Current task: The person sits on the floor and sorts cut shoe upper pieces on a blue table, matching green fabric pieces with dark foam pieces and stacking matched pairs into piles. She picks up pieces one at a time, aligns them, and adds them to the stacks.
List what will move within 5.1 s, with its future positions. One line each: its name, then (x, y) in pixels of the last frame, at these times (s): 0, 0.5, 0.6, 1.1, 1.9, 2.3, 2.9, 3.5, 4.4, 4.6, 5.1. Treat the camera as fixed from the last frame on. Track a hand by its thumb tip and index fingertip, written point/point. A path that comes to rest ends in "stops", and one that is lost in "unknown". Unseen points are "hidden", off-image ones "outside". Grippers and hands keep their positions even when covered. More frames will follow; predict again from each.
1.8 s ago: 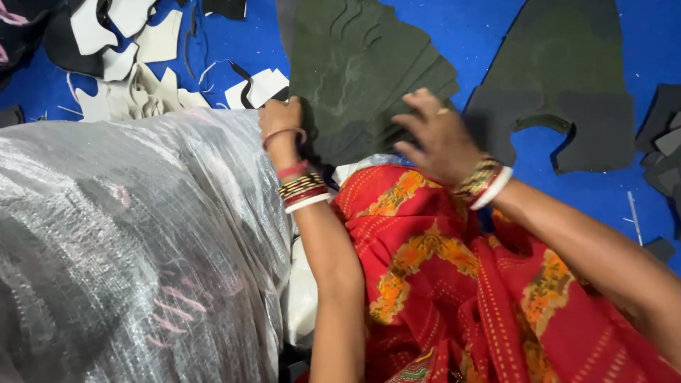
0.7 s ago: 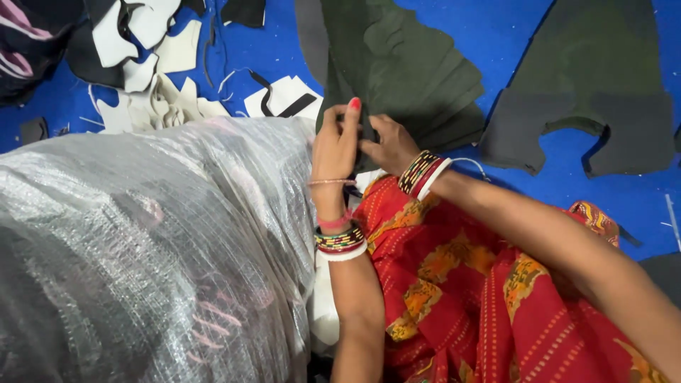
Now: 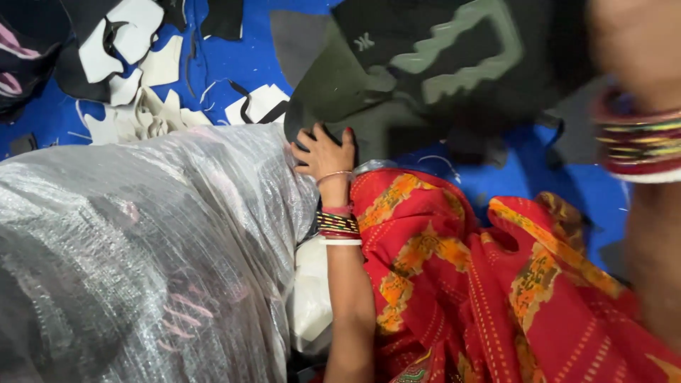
green fabric shoe upper: (493, 81) outside outside (556, 131) (549, 99) (559, 94) stops
dark gray foam piece: hidden hidden hidden hidden hidden hidden outside (495, 131) (494, 133) (497, 134) (510, 128)
left hand: (348, 131)/(316, 124) (356, 102)/(313, 105) (426, 139)/(384, 88) (487, 153)/(487, 133) (475, 127)/(470, 81) (461, 123)/(460, 94) (458, 133)/(457, 113) (447, 139)/(445, 134) (446, 143)/(441, 142) (450, 147)/(442, 134) (522, 161)/(519, 108)

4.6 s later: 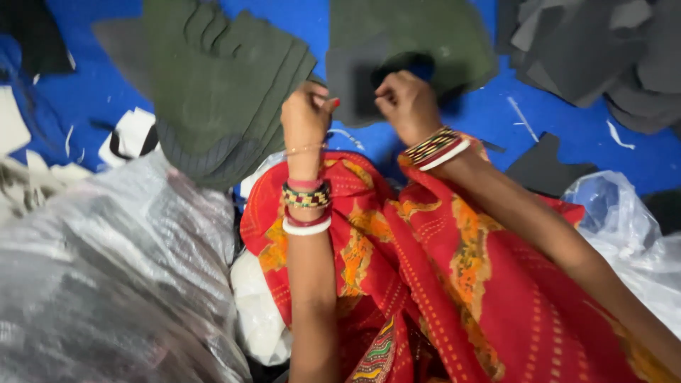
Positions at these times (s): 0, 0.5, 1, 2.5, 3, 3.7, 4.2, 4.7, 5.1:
dark gray foam piece: hidden hidden (565, 85) (524, 97) (444, 40) (441, 44) (451, 38) (450, 33) (415, 49)
left hand: (335, 101)/(322, 90) (408, 90)/(381, 34) (375, 76)/(354, 33) (427, 111)/(416, 81) (425, 104)/(407, 67) (427, 105)/(419, 89) (427, 105)/(421, 95) (426, 102)/(422, 92) (357, 84)/(348, 77)
right hand: (380, 97)/(383, 91) (517, 83)/(544, 52) (578, 112)/(595, 87) (544, 125)/(566, 109) (481, 52)/(484, 39) (469, 52)/(471, 41) (468, 58)/(473, 42) (467, 57)/(475, 28) (389, 71)/(386, 18)

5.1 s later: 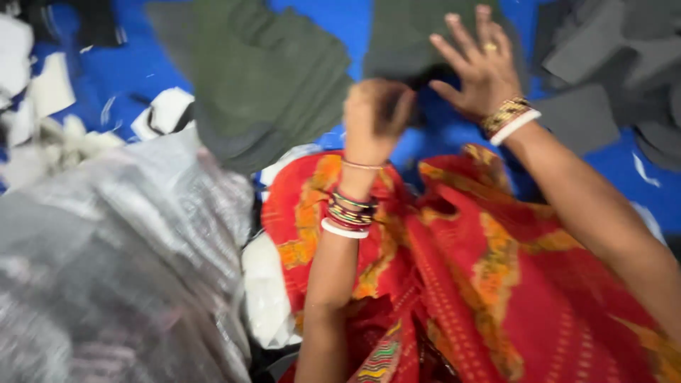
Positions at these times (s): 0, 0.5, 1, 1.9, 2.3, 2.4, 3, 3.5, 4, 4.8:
green fabric shoe upper: (245, 85) (252, 83) (449, 72) (454, 18) (444, 22) (450, 21) (476, 30) stops
dark gray foam piece: (580, 119) (580, 119) (580, 119) (580, 119) (580, 119) (580, 119) (576, 118) (437, 60) (389, 76) (396, 78)
left hand: (401, 96)/(393, 88) (227, 105)/(203, 107) (382, 92)/(361, 11) (397, 46)/outside (398, 52)/(380, 4) (400, 53)/(386, 20) (372, 71)/(372, 52) (406, 107)/(408, 98) (363, 83)/(368, 72) (368, 84)/(368, 73)
right hand: (433, 87)/(437, 36) (471, 69)/(522, 22) (513, 56)/(514, 14) (492, 21)/outside (477, 32)/outside (478, 35)/(499, 8) (583, 144)/(621, 128) (432, 120)/(440, 106) (425, 101)/(425, 97) (423, 105)/(427, 103)

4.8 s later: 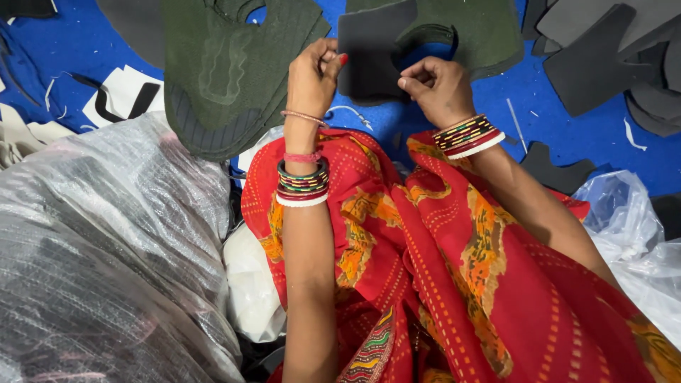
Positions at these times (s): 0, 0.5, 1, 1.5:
dark gray foam piece: (370, 51) (389, 43) (367, 52) (367, 52)
left hand: (340, 58)/(339, 46) (361, 54)/(351, 24) (454, 60)/outside (443, 57)/(429, 11)
right hand: (402, 80)/(406, 78) (414, 80)/(428, 78) (588, 122)/(594, 119) (583, 109)/(585, 100)

